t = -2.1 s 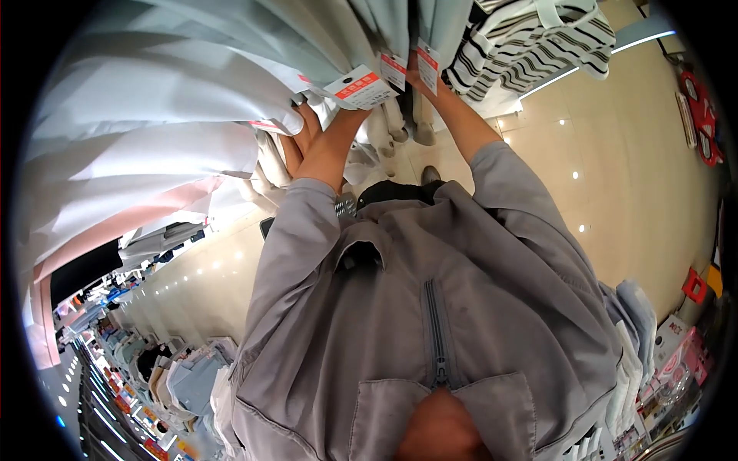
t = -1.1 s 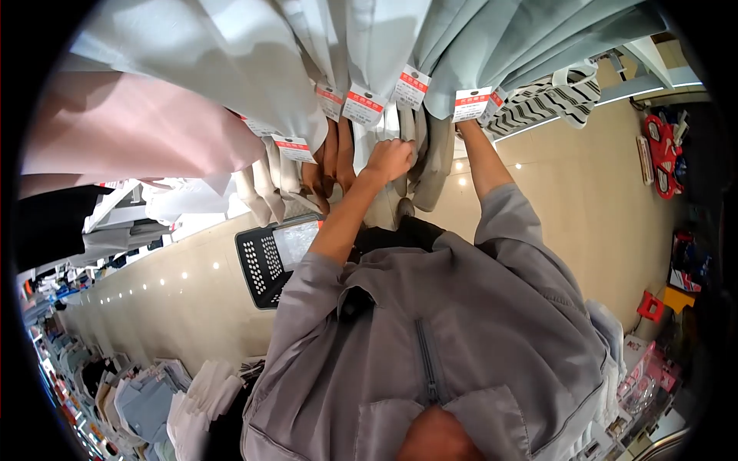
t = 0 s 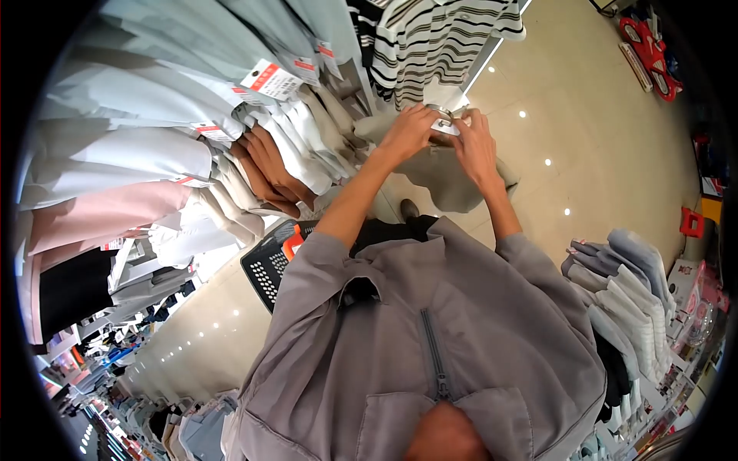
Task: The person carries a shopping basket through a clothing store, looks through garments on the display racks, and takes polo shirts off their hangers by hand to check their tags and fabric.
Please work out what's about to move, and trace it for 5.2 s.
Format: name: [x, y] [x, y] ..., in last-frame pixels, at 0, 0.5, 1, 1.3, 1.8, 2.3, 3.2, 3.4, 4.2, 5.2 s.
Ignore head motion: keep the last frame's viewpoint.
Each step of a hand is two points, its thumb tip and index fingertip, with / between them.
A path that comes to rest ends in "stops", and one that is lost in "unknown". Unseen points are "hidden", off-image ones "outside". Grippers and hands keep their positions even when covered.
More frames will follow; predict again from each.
beige polo shirt on a white hanger: [438, 167] [459, 168] [483, 197] [548, 299] [607, 269] [471, 175] [476, 210] [509, 251] [409, 208] [479, 106]
left hand: [432, 131]/[439, 118] [433, 99]/[426, 74] unknown
right hand: [452, 135]/[455, 122] [455, 93]/[451, 78] unknown

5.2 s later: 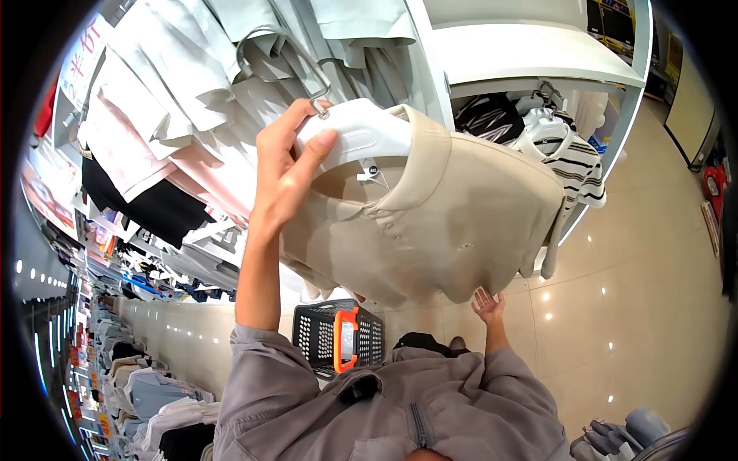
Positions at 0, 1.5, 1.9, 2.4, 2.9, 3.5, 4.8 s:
beige polo shirt on a white hanger: [421, 230] [361, 235] [355, 229] [349, 225] [341, 225] [335, 228] [336, 220]
left hand: [335, 127]/[329, 118] [321, 193]/[317, 177] [323, 188]/[316, 172] [325, 187]/[319, 169] [325, 192]/[320, 177] [326, 197]/[318, 184] [328, 194]/[324, 176]
right hand: [501, 290]/[484, 288] [320, 55]/[307, 78] [306, 58]/[305, 64] [316, 50]/[313, 57] [287, 60]/[292, 68] [289, 70]/[292, 64] [284, 64]/[285, 64]

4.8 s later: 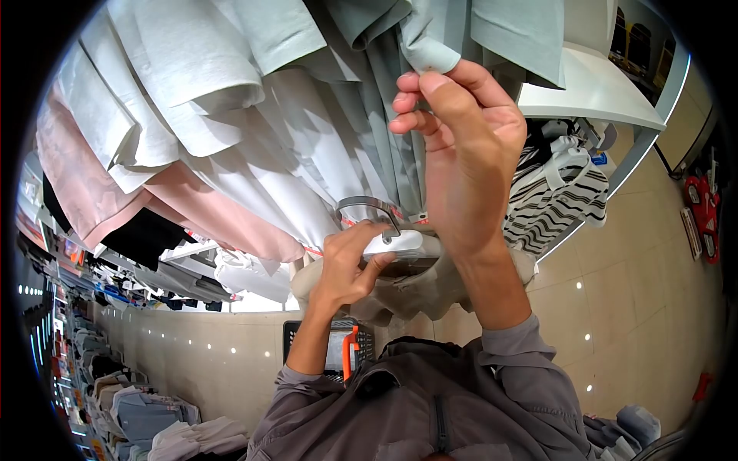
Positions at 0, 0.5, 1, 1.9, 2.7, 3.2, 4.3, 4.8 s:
beige polo shirt on a white hanger: [409, 290] [408, 293] [418, 307] [451, 347] [519, 359] [422, 298] [446, 296] [472, 320]
left hand: [395, 254]/[387, 228] [392, 257]/[382, 231] [399, 262]/[392, 240] [418, 291]/[406, 269] [433, 346]/[402, 295] [385, 377]/[328, 303] [353, 329]/[331, 299] [300, 302]/[298, 293]
right hand: [434, 72]/[418, 69] [442, 72]/[419, 74] [513, 97]/[459, 84] [552, 237]/[531, 244] [490, 327]/[508, 310] [492, 313]/[478, 314] [524, 316]/[519, 319] [573, 318]/[563, 305]

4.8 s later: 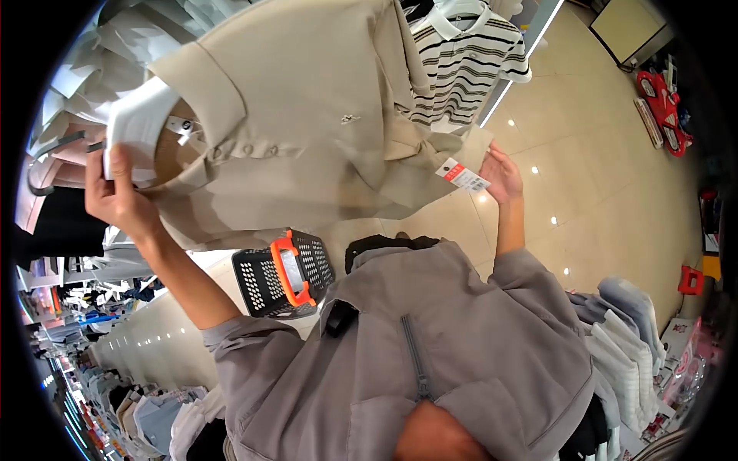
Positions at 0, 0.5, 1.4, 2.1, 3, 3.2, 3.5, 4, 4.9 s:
beige polo shirt on a white hanger: [311, 133] [292, 152] [375, 96] [364, 110] [354, 122] [345, 129] [331, 134] [307, 156] [311, 145]
left hand: [114, 142]/[123, 144] [114, 119]/[113, 117] [312, 99]/[293, 86] [302, 82]/[292, 64] [305, 68]/[296, 60] [294, 62]/[290, 58] [263, 52]/[269, 53] [281, 44]/[290, 46] [324, 56]/[315, 33]
right hand: [493, 147]/[475, 134] [424, 159]/[410, 157] [351, 103]/[336, 85] [328, 70]/[347, 42] [342, 25]/[358, 15] [338, 26]/[354, 17] [337, 45]/[352, 50] [361, 96]/[381, 98] [330, 28]/[317, 26]

